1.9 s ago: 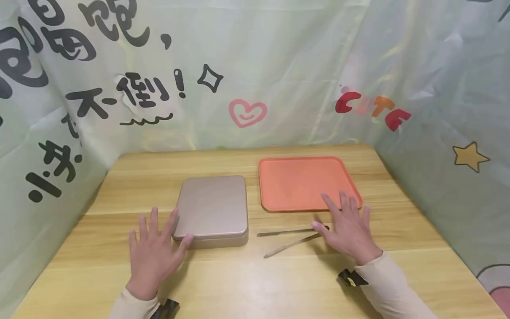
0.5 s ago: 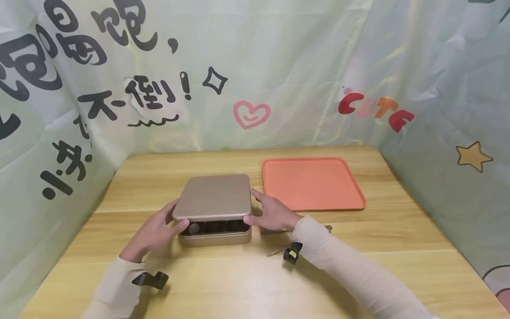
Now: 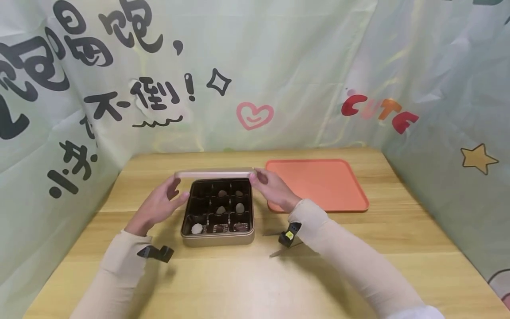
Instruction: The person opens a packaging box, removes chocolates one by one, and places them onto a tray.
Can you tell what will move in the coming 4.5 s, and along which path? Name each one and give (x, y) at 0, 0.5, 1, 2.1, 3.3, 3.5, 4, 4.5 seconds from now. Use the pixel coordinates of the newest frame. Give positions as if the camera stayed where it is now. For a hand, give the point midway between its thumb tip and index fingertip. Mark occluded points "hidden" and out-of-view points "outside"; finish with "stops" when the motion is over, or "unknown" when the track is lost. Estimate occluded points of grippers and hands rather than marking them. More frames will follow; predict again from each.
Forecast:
square metal tin lid: (215, 174) (224, 151) (225, 141) (226, 151) (227, 165) stops
left hand: (189, 185) (198, 157) (200, 142) (202, 146) (204, 156) (202, 161) (189, 170) (177, 197)
right hand: (255, 171) (262, 145) (260, 135) (261, 141) (261, 153) (267, 154) (287, 164) (302, 194)

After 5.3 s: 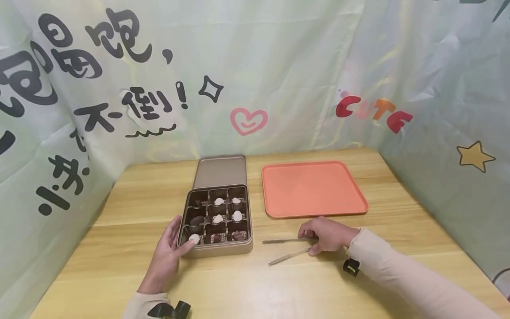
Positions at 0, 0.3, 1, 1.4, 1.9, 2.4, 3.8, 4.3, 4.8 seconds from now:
metal tongs: (296, 245) (297, 242) (289, 214) (278, 199) (259, 186) (240, 189) (215, 194) (208, 196) (205, 198)
right hand: (309, 249) (309, 245) (303, 218) (289, 204) (272, 193) (254, 191) (228, 193) (222, 192) (219, 194)

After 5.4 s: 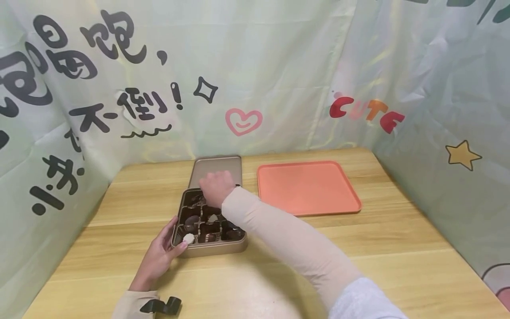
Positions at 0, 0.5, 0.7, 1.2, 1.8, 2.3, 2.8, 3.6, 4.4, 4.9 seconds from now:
metal tongs: (198, 198) (200, 195) (201, 191) (210, 179) (235, 168) (256, 165) (273, 167) (285, 170) (283, 167) (274, 167)
dark chocolate piece: (194, 203) (194, 200) (194, 196) (199, 184) (222, 172) (244, 168) (262, 169) (272, 175) stops
right hand: (214, 192) (217, 190) (220, 189) (227, 182) (251, 172) (272, 171) (287, 172) (299, 176) (298, 175) (290, 175)

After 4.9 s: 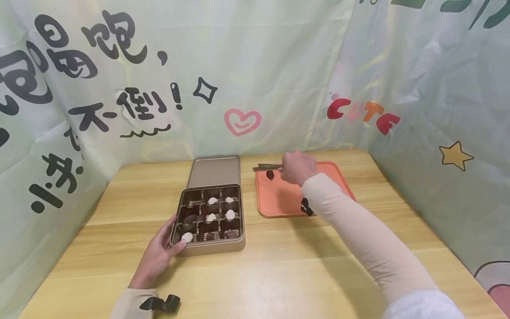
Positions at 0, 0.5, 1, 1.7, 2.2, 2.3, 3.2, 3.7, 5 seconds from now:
metal tongs: (273, 167) (260, 172) (249, 176) (235, 182) (229, 189) (228, 190) (216, 198) (214, 199) (223, 192)
right hand: (288, 175) (277, 178) (264, 183) (250, 186) (246, 191) (244, 190) (228, 190) (228, 190) (239, 192)

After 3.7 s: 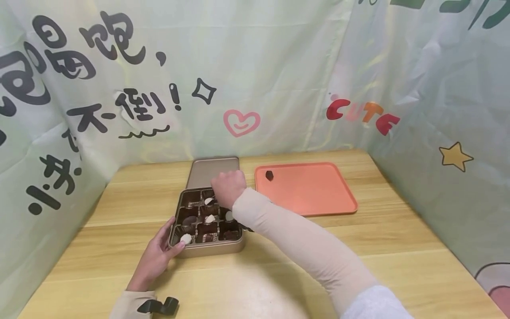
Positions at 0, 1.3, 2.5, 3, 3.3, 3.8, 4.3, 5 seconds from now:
metal tongs: (213, 200) (222, 193) (250, 179) (263, 176) (273, 175) (285, 174) (293, 173) (304, 174)
white chocolate piece: (209, 201) (209, 194) (233, 178) (247, 175) (257, 172) (270, 170) (277, 170) (289, 170)
right hand: (227, 191) (238, 193) (268, 185) (280, 183) (289, 183) (301, 182) (310, 183) (320, 182)

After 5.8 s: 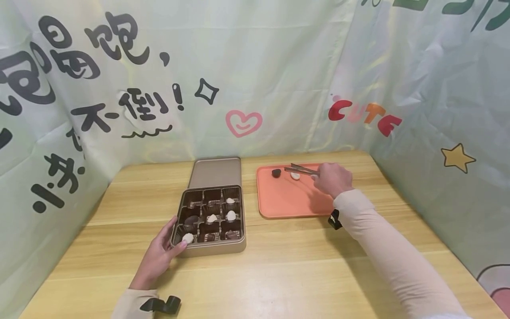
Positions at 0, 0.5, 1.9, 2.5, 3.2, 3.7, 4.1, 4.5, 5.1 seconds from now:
metal tongs: (305, 170) (290, 169) (249, 185) (242, 189) (235, 197) (239, 191) (241, 187) (245, 184) (258, 173)
white chocolate piece: (230, 200) (230, 200) (230, 200) (230, 200) (230, 201) (229, 196) (228, 193) (230, 189) (240, 177)
right hand: (321, 181) (306, 177) (271, 185) (261, 185) (251, 184) (259, 183) (261, 184) (264, 183) (277, 177)

